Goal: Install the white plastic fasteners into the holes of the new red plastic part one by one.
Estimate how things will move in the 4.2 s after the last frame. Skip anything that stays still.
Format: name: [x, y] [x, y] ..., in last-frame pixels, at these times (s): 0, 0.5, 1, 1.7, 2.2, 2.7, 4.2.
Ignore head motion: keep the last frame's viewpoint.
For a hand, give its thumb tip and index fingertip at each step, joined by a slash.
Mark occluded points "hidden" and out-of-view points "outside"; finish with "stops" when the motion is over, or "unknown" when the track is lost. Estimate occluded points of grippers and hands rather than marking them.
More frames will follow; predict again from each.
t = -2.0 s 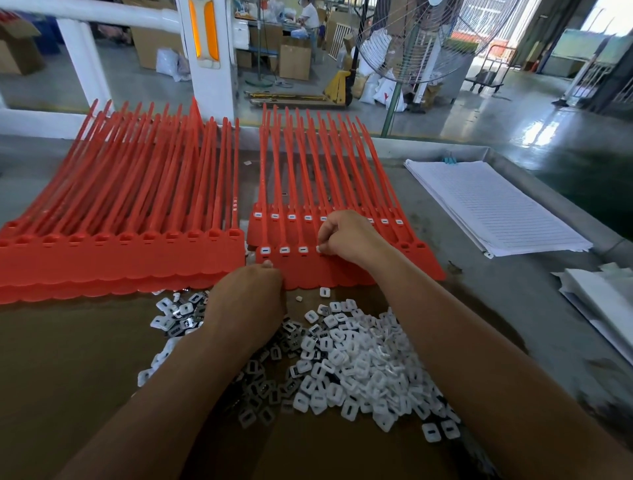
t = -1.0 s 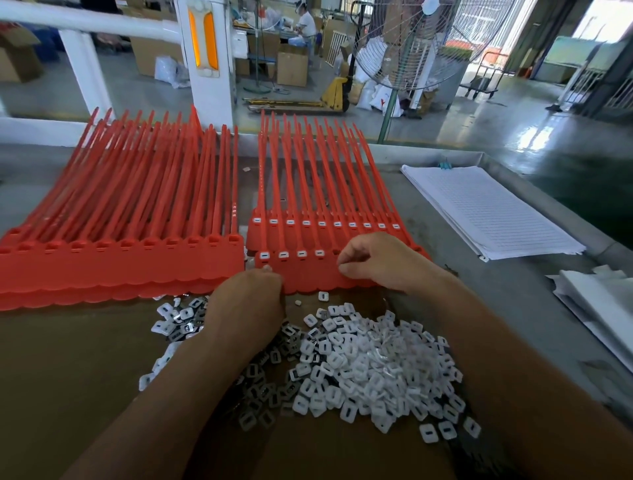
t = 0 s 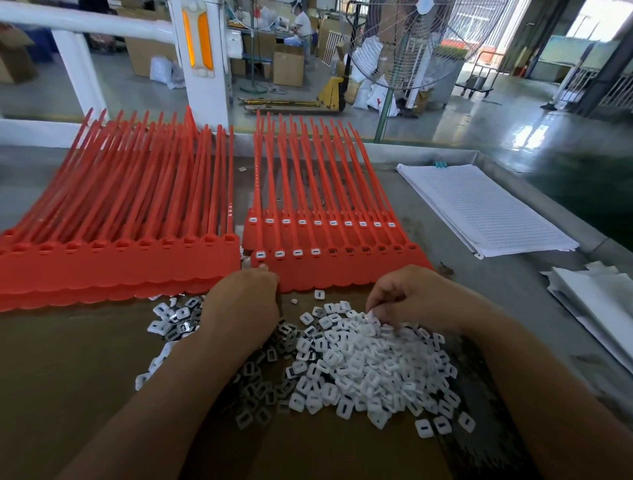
white plastic fastener: [370, 315] [363, 286] [333, 249] stops
right hand: [366, 312]/[364, 315] [358, 284]/[354, 282] [331, 241]/[329, 249] [331, 243]/[328, 249] [324, 250]/[332, 236] [325, 248]/[332, 243] [375, 320]/[378, 318]

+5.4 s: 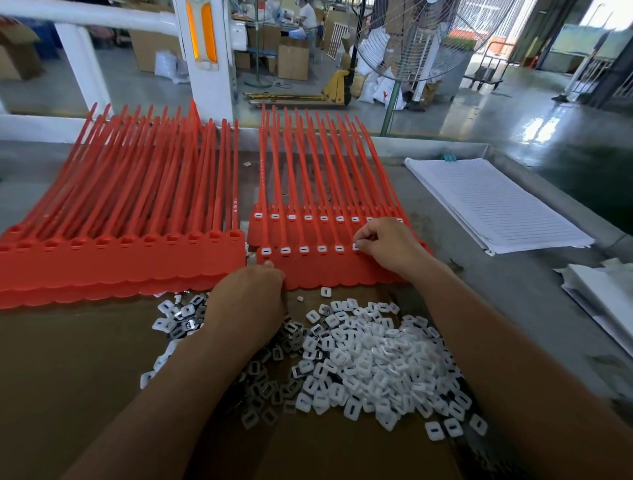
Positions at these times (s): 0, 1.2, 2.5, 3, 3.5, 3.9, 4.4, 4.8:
white plastic fastener: hidden hidden [389, 320] [390, 272] [376, 240] [375, 245] stops
right hand: [353, 239]/[348, 244] [355, 242]/[356, 238] [381, 322]/[384, 318] [385, 271]/[386, 268] [374, 236]/[373, 238] [372, 239]/[369, 243] [369, 246]/[370, 235] [369, 245]/[372, 236]

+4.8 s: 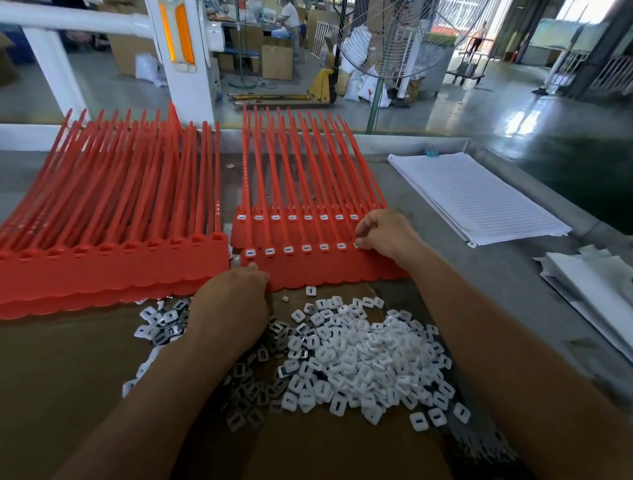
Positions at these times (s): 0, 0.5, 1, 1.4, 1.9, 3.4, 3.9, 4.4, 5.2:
white plastic fastener: hidden hidden [354, 303] [361, 274] [381, 241] [374, 241] stops
right hand: [351, 243]/[353, 234] [361, 257]/[362, 246] [349, 305]/[347, 297] [355, 266]/[359, 270] [378, 240]/[374, 237] [367, 242]/[367, 231] [369, 240]/[374, 232] [372, 242]/[371, 236] [344, 305]/[343, 298]

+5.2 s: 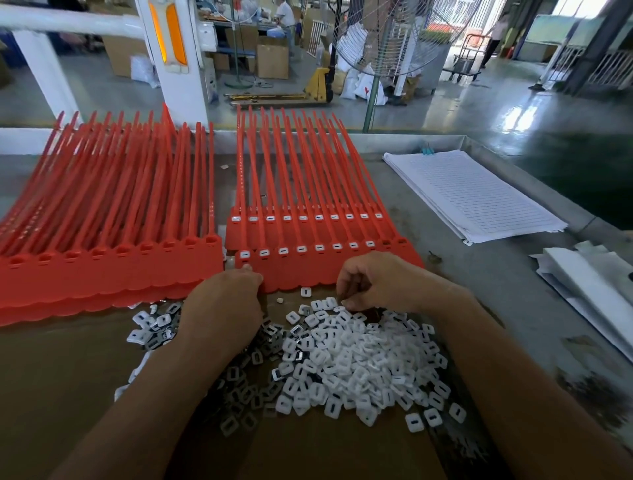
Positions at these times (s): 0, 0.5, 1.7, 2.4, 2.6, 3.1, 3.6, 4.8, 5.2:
white plastic fastener: [342, 304] [366, 257] [385, 243] stops
white plastic fastener: hidden hidden hidden hidden hidden [361, 304] [360, 303] [415, 232] [405, 238]
right hand: [338, 306]/[337, 299] [359, 251]/[365, 252] [381, 241]/[379, 240] [380, 243]/[385, 227] [380, 241]/[384, 229] [381, 257]/[376, 247] [358, 311]/[351, 299] [410, 238]/[413, 230] [401, 234]/[399, 232]

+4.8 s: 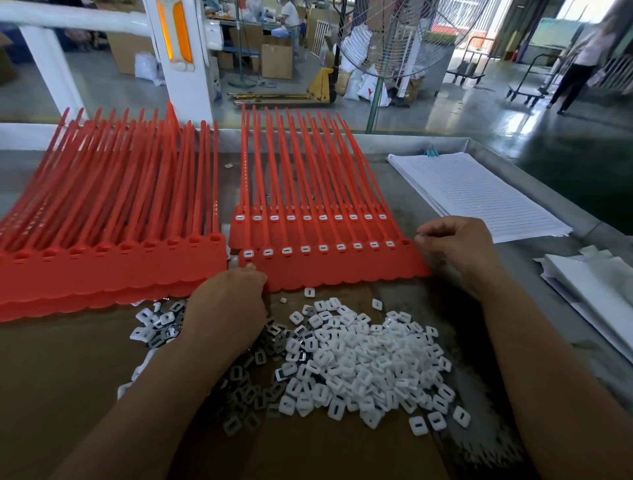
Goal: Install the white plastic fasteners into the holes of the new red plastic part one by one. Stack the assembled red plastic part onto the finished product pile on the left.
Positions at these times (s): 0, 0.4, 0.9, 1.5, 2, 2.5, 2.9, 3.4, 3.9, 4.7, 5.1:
red plastic seal strip: [324, 257] [324, 257] [324, 257] [324, 257] [324, 257] [328, 261] [328, 260] [325, 222] [317, 226] [311, 219] [311, 219]
white plastic fastener: [418, 236] [408, 241] [404, 244] [403, 244] [395, 220] stops
left hand: [252, 278]/[266, 268] [250, 281]/[267, 267] [249, 280]/[266, 267] [249, 279]/[267, 263] [249, 280]/[265, 266] [251, 264]/[257, 239] [257, 272]/[248, 229] [243, 252]/[246, 229] [250, 241]/[250, 233] [228, 277]/[241, 273] [218, 277]/[237, 274]
right hand: [413, 241]/[417, 233] [404, 237]/[402, 234] [402, 241]/[398, 241] [399, 243]/[397, 231] [412, 240]/[408, 238] [410, 264]/[413, 260] [411, 263]/[416, 259] [406, 233]/[409, 230] [408, 235]/[408, 225] [388, 251]/[377, 240] [385, 255]/[377, 240]

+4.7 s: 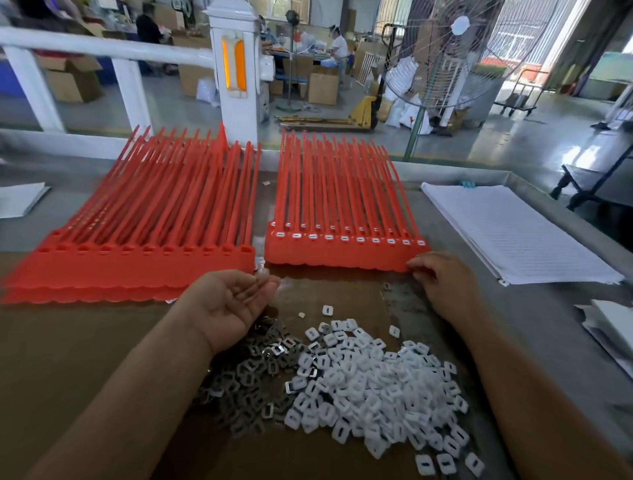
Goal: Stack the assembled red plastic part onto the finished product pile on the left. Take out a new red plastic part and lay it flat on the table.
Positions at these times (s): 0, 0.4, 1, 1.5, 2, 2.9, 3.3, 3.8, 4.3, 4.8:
red plastic seal strip: [144, 255] [144, 255] [139, 253] [172, 247] [214, 235] [353, 257] [347, 258] [348, 265] stops
left hand: [260, 280]/[271, 277] [250, 279]/[268, 278] [228, 249]/[236, 253] [260, 253]/[261, 253] [232, 238]/[229, 239] [266, 271]/[274, 236] [258, 272]/[287, 255] [263, 294]/[298, 269] [283, 303]/[300, 274] [289, 303]/[303, 278]
right hand: [416, 274]/[406, 262] [413, 278]/[406, 262] [412, 276]/[407, 261] [306, 239]/[304, 247] [312, 219]/[311, 215] [424, 281]/[433, 278] [426, 276]/[442, 259] [425, 282]/[433, 262] [282, 342]/[271, 331] [282, 352]/[273, 340]

